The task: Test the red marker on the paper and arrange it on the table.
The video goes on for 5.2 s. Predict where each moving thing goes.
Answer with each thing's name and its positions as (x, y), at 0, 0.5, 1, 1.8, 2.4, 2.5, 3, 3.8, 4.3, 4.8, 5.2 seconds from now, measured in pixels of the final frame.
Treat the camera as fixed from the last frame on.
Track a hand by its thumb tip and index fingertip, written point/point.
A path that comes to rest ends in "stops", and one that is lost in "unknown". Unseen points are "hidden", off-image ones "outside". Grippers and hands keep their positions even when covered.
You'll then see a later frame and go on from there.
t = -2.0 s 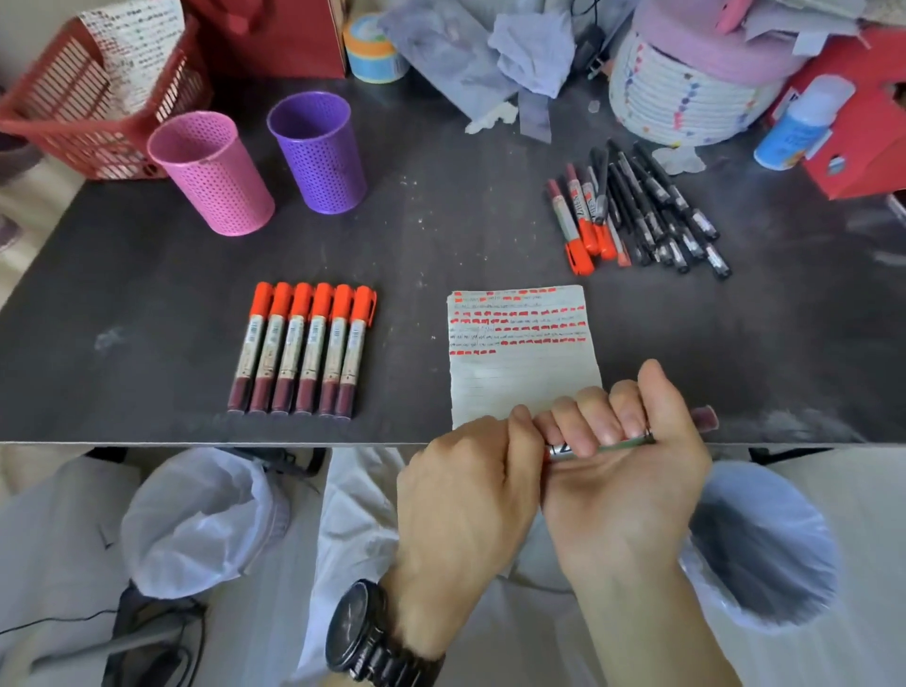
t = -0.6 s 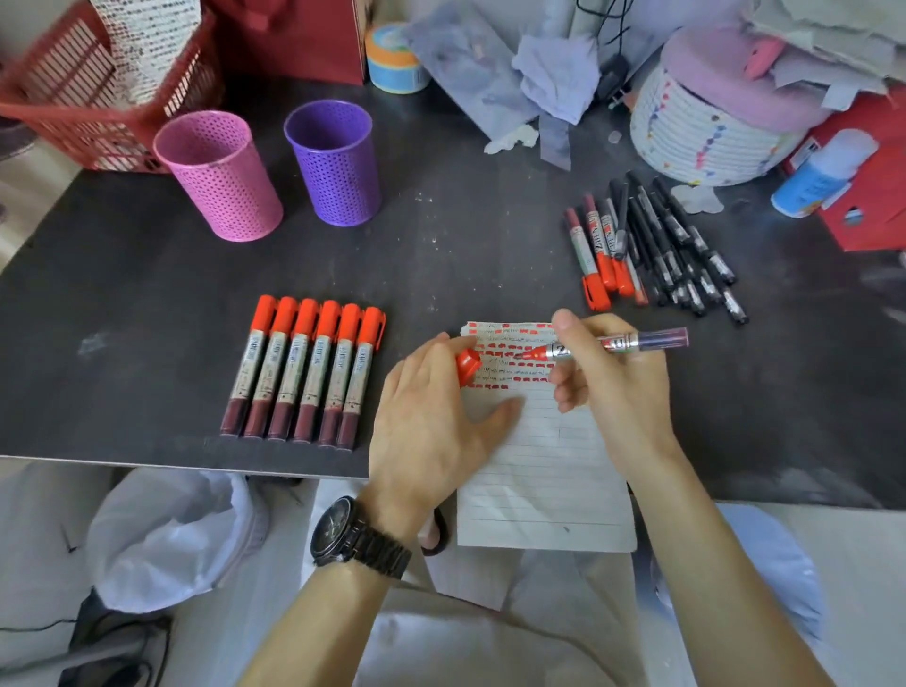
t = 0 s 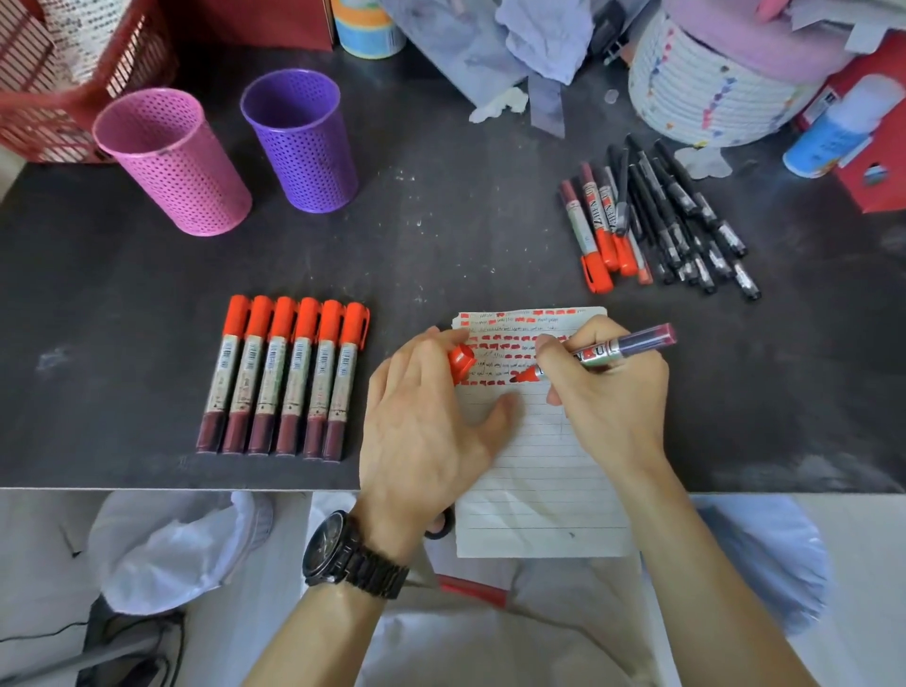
red marker: (597, 354) (590, 355) (590, 356) (594, 357) (662, 386) (653, 415) (625, 504) (549, 559) (530, 574) (450, 623) (470, 645)
left hand: (511, 393)/(461, 346) (491, 398)/(459, 341) (491, 397)/(458, 339) (492, 397)/(459, 340) (465, 375)/(440, 385) (428, 388)/(436, 399) (457, 487)/(463, 464) (478, 517)/(498, 506) (473, 511)/(494, 501) (349, 349)/(346, 438) (421, 362)/(372, 439)
right hand: (545, 338)/(558, 369) (541, 341)/(546, 365) (541, 343)/(547, 365) (547, 341)/(555, 371) (665, 355)/(620, 352) (648, 401)/(610, 388) (626, 495)/(606, 500) (546, 545)/(529, 532) (539, 555)/(517, 515) (474, 573)/(446, 551) (488, 608)/(455, 561)

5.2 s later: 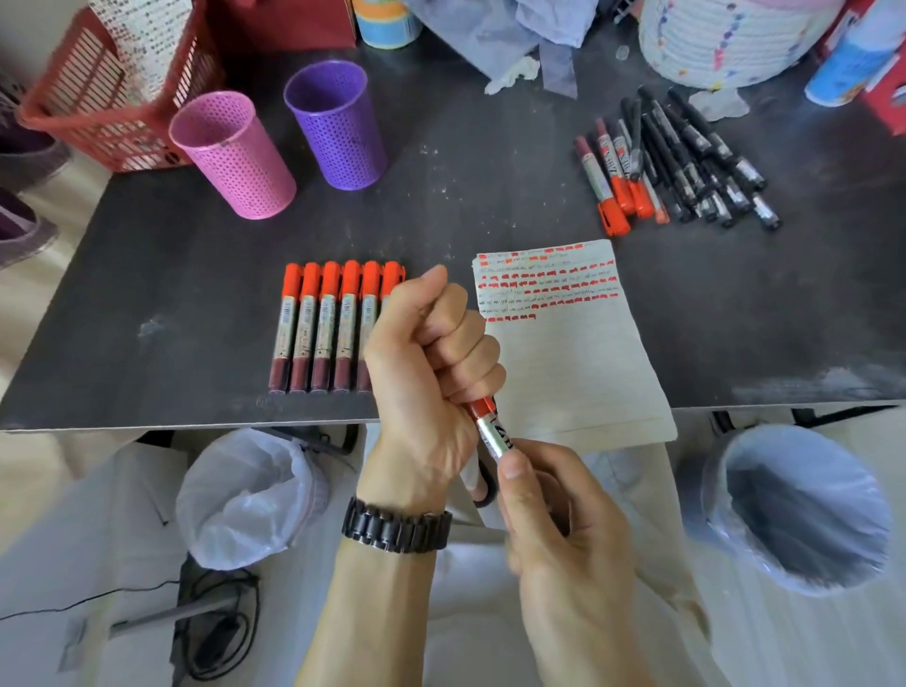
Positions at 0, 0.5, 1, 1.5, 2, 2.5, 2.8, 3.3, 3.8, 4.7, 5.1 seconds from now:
red marker: (497, 438) (450, 417) (336, 345) (230, 331) (247, 323) (264, 321) stops
red marker: (599, 184) (599, 184) (599, 184) (599, 184) (599, 184) (599, 184) (599, 184) (587, 172) (509, 162) (534, 353) (576, 398)
left hand: (450, 275)/(414, 343) (416, 264)/(396, 316) (345, 324)/(359, 325) (249, 297)/(252, 289) (265, 290)/(269, 276) (285, 266)/(260, 251) (509, 200)/(492, 175) (621, 218)/(596, 159) (493, 181)/(492, 183) (439, 354)/(486, 381) (497, 382)/(500, 453)
right hand: (518, 466)/(490, 448) (491, 432)/(461, 434) (444, 407)/(443, 373) (621, 318)/(632, 285) (615, 325)/(620, 288) (621, 317)/(619, 292) (625, 318)/(620, 293) (623, 321)/(620, 292) (619, 328)/(610, 301) (638, 315)/(611, 297) (584, 350)/(589, 383)

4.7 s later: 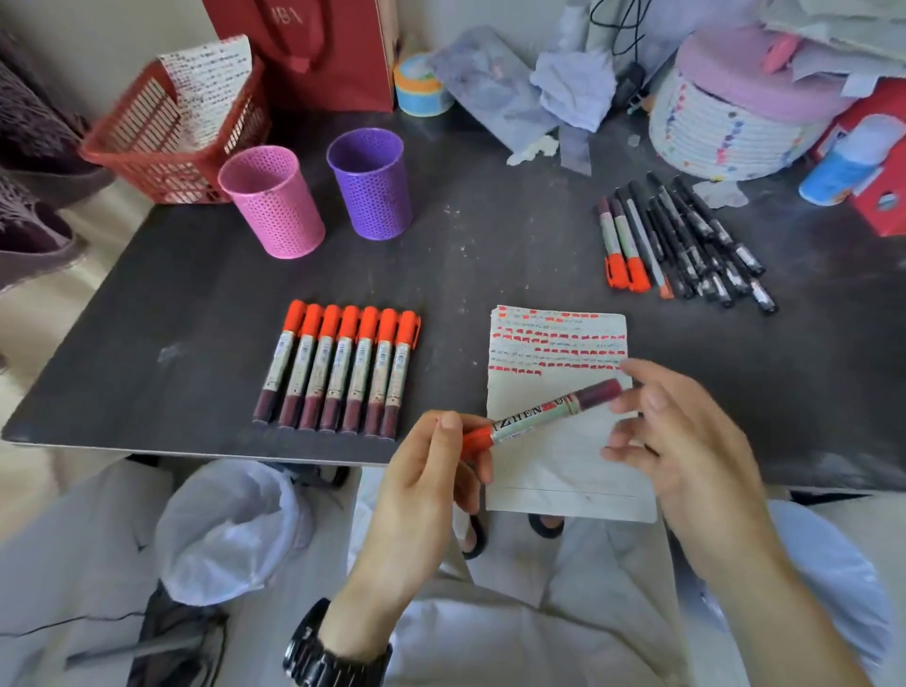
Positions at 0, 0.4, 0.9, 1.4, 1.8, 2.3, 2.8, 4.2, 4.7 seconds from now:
red marker: (541, 415) (579, 464) (821, 414) (715, 378) (629, 336) (621, 356) (616, 356) (616, 354) (681, 340)
left hand: (450, 408)/(493, 438) (505, 442)/(501, 511) (410, 455)/(397, 536) (546, 386)/(509, 339) (549, 402)/(503, 353) (545, 390)/(501, 353) (515, 389)/(500, 353) (515, 388)/(502, 352) (515, 381)/(500, 337)
right hand: (643, 392)/(616, 368) (590, 419)/(593, 451) (832, 330)/(855, 418) (781, 329)/(684, 355) (585, 310)/(585, 332) (579, 335)/(594, 367) (578, 338)/(587, 364) (582, 340)/(590, 364) (654, 292)/(659, 335)

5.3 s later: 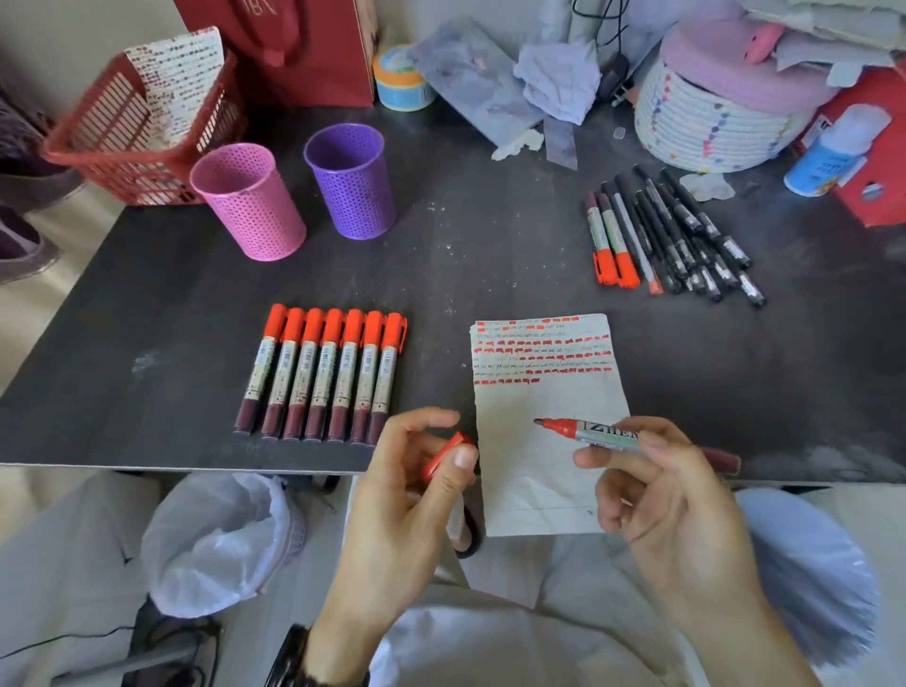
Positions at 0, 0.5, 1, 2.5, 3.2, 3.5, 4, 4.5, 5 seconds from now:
red marker: (630, 443) (608, 481) (545, 512) (491, 529) (477, 467) (384, 475) (210, 377) (241, 359) (241, 359)
left hand: (466, 452)/(466, 421) (483, 476)/(490, 452) (495, 509)/(496, 482) (414, 349)/(394, 431) (465, 429)/(465, 403) (355, 417)/(366, 390) (220, 327)/(215, 328) (250, 318)/(247, 320) (256, 311)/(245, 310)
right hand: (628, 440)/(616, 439) (613, 486)/(595, 484) (556, 532)/(535, 499) (495, 554)/(481, 520) (491, 496)/(465, 477) (444, 520)/(430, 490) (626, 367)/(638, 346) (615, 379)/(630, 345) (619, 376)/(634, 342)

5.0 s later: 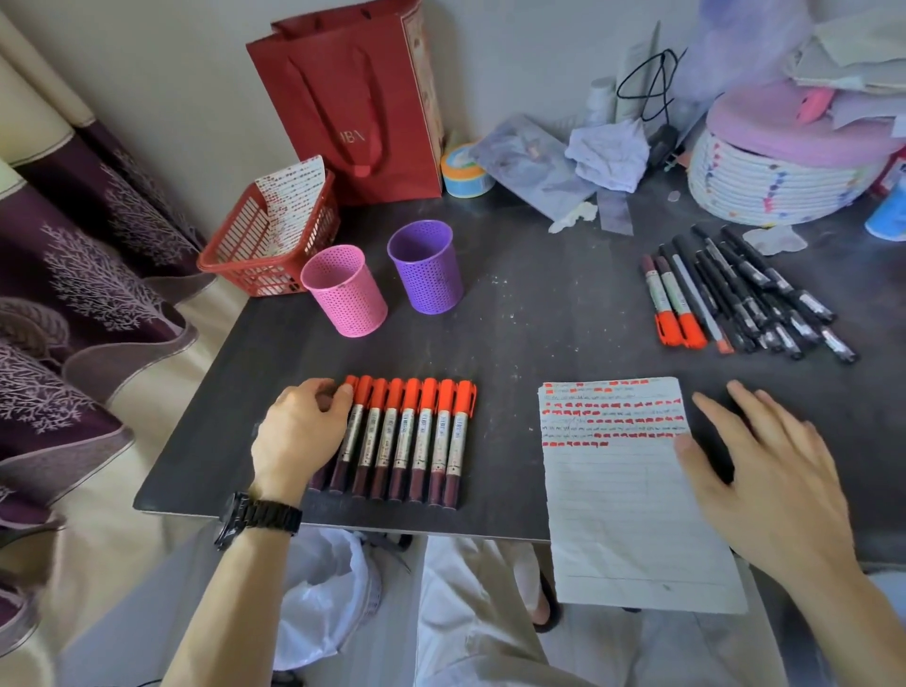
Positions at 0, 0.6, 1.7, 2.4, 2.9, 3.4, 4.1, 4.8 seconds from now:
red marker: (660, 299) (660, 299) (577, 294) (623, 477) (670, 529) (701, 554) (791, 467) (684, 410)
left hand: (348, 383)/(338, 381) (650, 342)/(646, 299) (565, 307)/(572, 288) (563, 464)/(591, 496) (590, 496)/(580, 562) (620, 540)/(622, 606) (604, 438)/(565, 425) (625, 463)/(566, 413)
right hand: (690, 442)/(706, 404) (696, 436)/(702, 407) (695, 437)/(698, 408) (650, 446)/(624, 447) (685, 471)/(686, 514) (718, 468)/(754, 553) (859, 416)/(753, 446) (635, 387)/(649, 413)

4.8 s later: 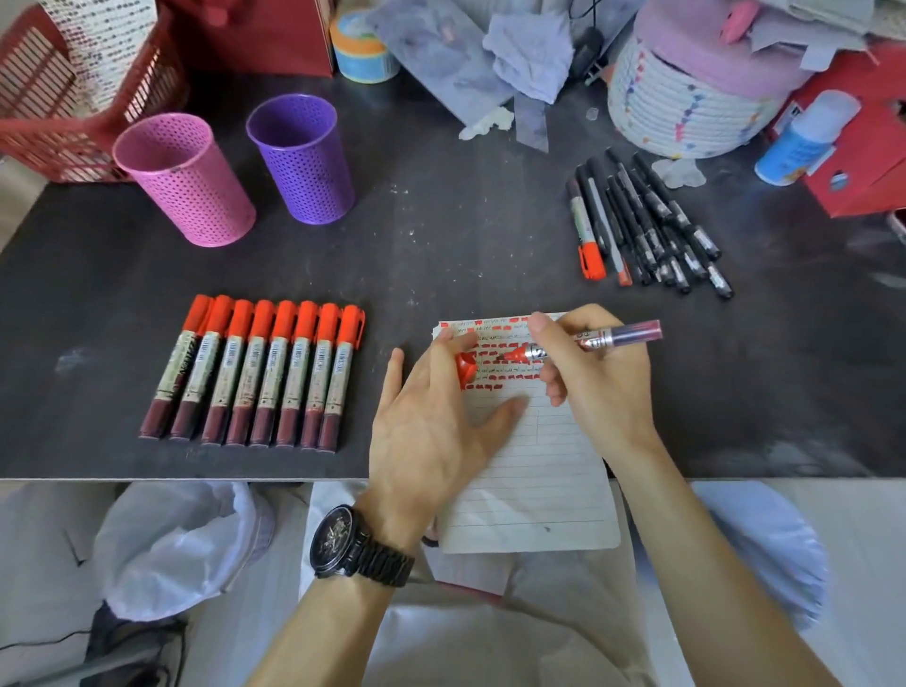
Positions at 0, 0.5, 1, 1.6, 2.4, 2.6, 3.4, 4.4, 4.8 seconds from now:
red marker: (583, 341) (582, 357) (580, 358) (578, 358) (630, 346) (654, 346) (581, 504) (507, 563) (489, 568)
left hand: (521, 396)/(465, 344) (523, 395)/(465, 339) (521, 394)/(463, 338) (520, 392)/(465, 340) (527, 391)/(473, 334) (516, 374)/(472, 321) (425, 518)/(414, 499) (457, 568)/(463, 533) (438, 557)/(453, 537)
right hand: (538, 316)/(550, 344) (545, 338)/(551, 361) (539, 339)/(550, 364) (542, 342)/(550, 365) (589, 318)/(605, 353) (629, 298)/(627, 340) (603, 500)/(590, 508) (529, 571)/(503, 550) (504, 579)/(477, 558)

